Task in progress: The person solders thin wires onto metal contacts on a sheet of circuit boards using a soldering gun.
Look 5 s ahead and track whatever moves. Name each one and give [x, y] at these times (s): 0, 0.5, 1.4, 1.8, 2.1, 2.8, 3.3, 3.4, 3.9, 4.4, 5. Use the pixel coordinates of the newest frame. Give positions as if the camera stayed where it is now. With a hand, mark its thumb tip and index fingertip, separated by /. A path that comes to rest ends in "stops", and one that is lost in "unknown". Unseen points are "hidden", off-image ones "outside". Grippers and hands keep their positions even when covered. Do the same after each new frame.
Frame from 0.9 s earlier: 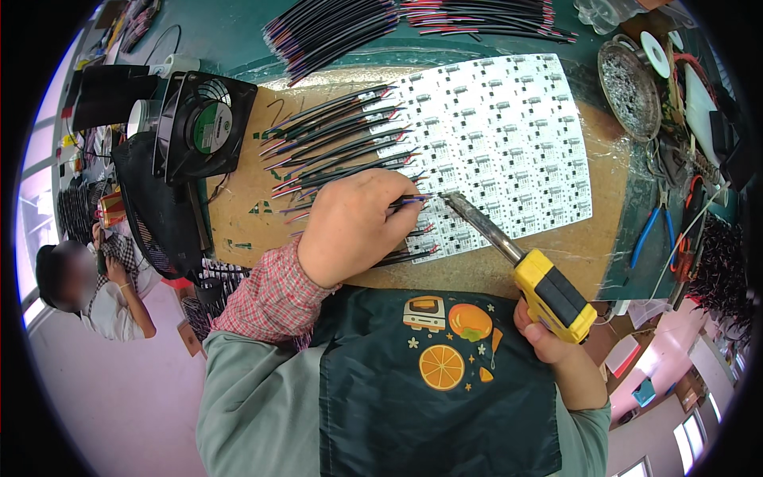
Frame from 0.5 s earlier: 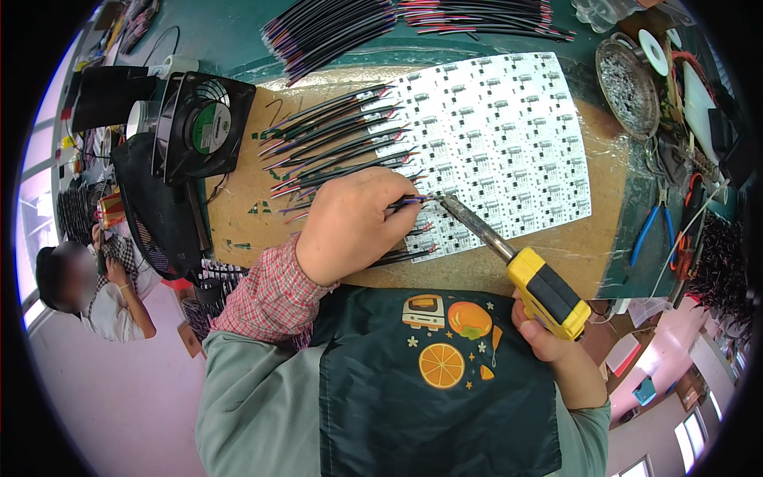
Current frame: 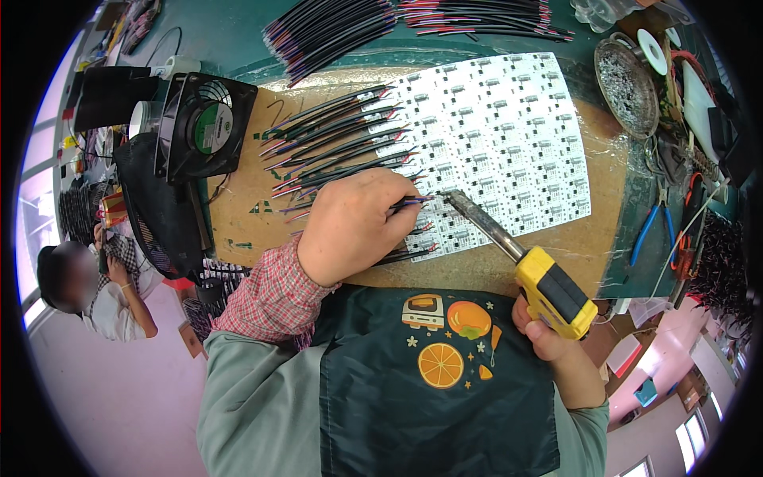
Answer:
yellow and black soldering gun: [536, 275] [541, 278] [526, 284] [532, 286] [532, 289] [527, 289] [538, 292] [538, 293] [535, 296] [526, 299] [530, 302]
thin black wire with purple ends: [403, 202] [396, 216] stops
thin black wire with purple ends: hidden [351, 205] [410, 222] [410, 222] [411, 224] [413, 229] [411, 227] [414, 238] stops
thin black wire with purple ends: hidden hidden hidden hidden hidden hidden hidden [404, 249] [424, 245] stops
left hand: [412, 207]/[408, 198] [367, 203]/[372, 176] [416, 226]/[412, 218] [416, 226]/[412, 220] [415, 227]/[411, 221] [412, 233]/[415, 226] [405, 234]/[411, 221] [399, 243]/[408, 230] [423, 250]/[423, 239] stops
right hand: [517, 326]/[519, 312] [520, 328]/[522, 308] [513, 332]/[519, 321] [513, 335]/[522, 329] [515, 336]/[524, 329] [511, 336]/[516, 325] [518, 339]/[523, 322] [520, 340]/[524, 320] [518, 342]/[520, 321] [514, 343]/[518, 326] [514, 346]/[519, 334]

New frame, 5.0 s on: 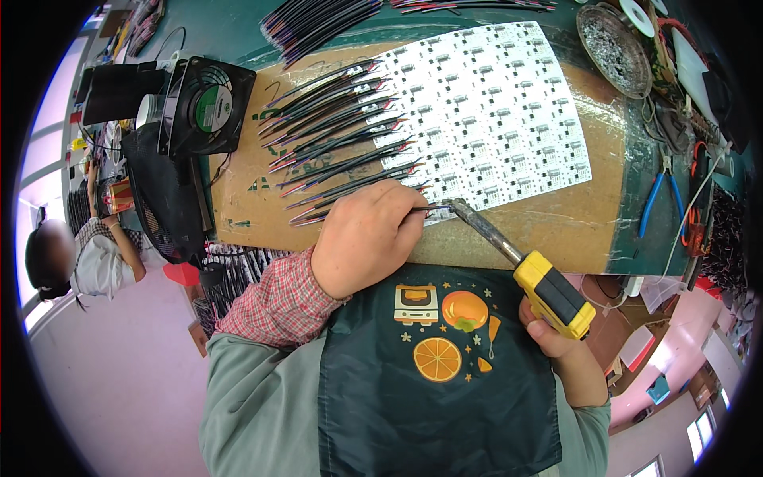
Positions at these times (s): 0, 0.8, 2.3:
yellow and black soldering gun: [536, 279] [529, 282] [601, 206]
thin black wire with purple ends: [421, 209] [421, 215] [379, 226]
left hand: [416, 215]/[417, 206] [415, 218]/[419, 210] outside
right hand: [521, 327]/[526, 315] [517, 330]/[520, 301] [583, 260]/[570, 201]

